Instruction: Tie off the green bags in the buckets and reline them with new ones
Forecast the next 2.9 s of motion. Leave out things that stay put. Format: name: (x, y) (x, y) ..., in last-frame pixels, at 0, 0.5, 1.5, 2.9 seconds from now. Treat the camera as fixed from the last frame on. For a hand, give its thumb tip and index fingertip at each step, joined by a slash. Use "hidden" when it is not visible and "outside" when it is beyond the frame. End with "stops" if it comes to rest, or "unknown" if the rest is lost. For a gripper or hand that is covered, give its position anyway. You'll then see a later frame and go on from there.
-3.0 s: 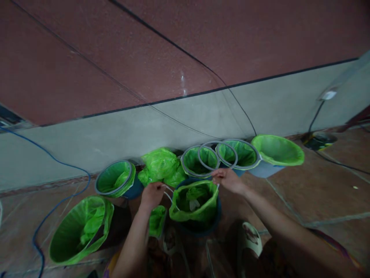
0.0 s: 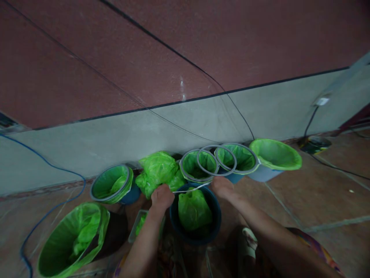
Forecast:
right hand: (209, 184)/(211, 188) (194, 188)/(191, 187) (198, 173)/(195, 170) (197, 184)/(197, 190)

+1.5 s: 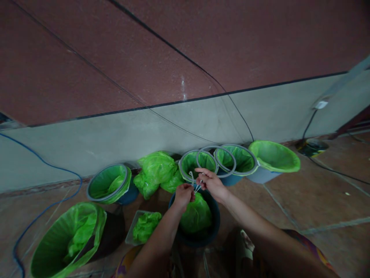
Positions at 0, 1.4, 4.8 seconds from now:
left hand: (195, 188)/(195, 190) (195, 185)/(199, 182) (143, 204)/(143, 203)
right hand: (198, 174)/(194, 171) (197, 185)/(197, 192) unknown

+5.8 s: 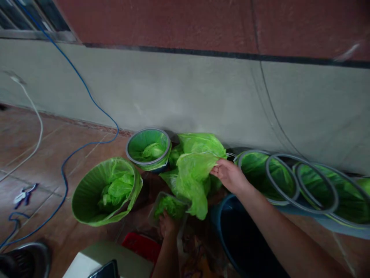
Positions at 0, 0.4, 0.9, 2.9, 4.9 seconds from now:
empty green plastic bag: (194, 179) (336, 203) hidden hidden hidden
left hand: (177, 216)/(164, 208) (271, 221)/(269, 224) outside unknown
right hand: (215, 162)/(208, 166) (295, 260)/(292, 266) unknown

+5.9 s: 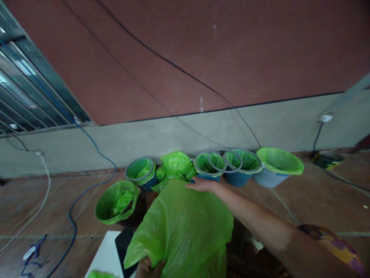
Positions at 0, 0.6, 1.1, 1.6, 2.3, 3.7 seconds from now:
empty green plastic bag: (185, 230) (180, 234) (183, 220) (198, 194) (201, 207) (191, 233)
right hand: (185, 188)/(190, 181) (196, 205)/(192, 204) (227, 178)/(221, 168) (257, 171)/(247, 166) (255, 169)/(255, 171) (223, 226)/(218, 230)

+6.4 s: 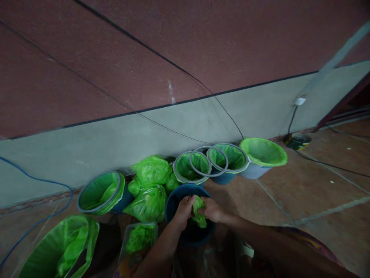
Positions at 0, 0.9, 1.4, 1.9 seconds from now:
empty green plastic bag: (199, 211) (197, 216) (193, 209) (189, 217)
left hand: (196, 199)/(197, 201) (184, 194)/(179, 188) (181, 206)/(184, 209) (167, 204)/(172, 204)
right hand: (198, 211)/(197, 207) (195, 203)/(198, 208) (203, 193)/(203, 195) (204, 196)/(204, 193)

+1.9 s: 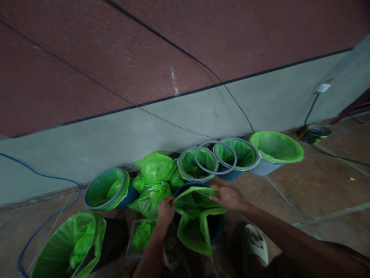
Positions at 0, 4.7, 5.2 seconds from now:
left hand: (172, 203)/(177, 202) (215, 244)/(208, 226) (204, 199)/(204, 198)

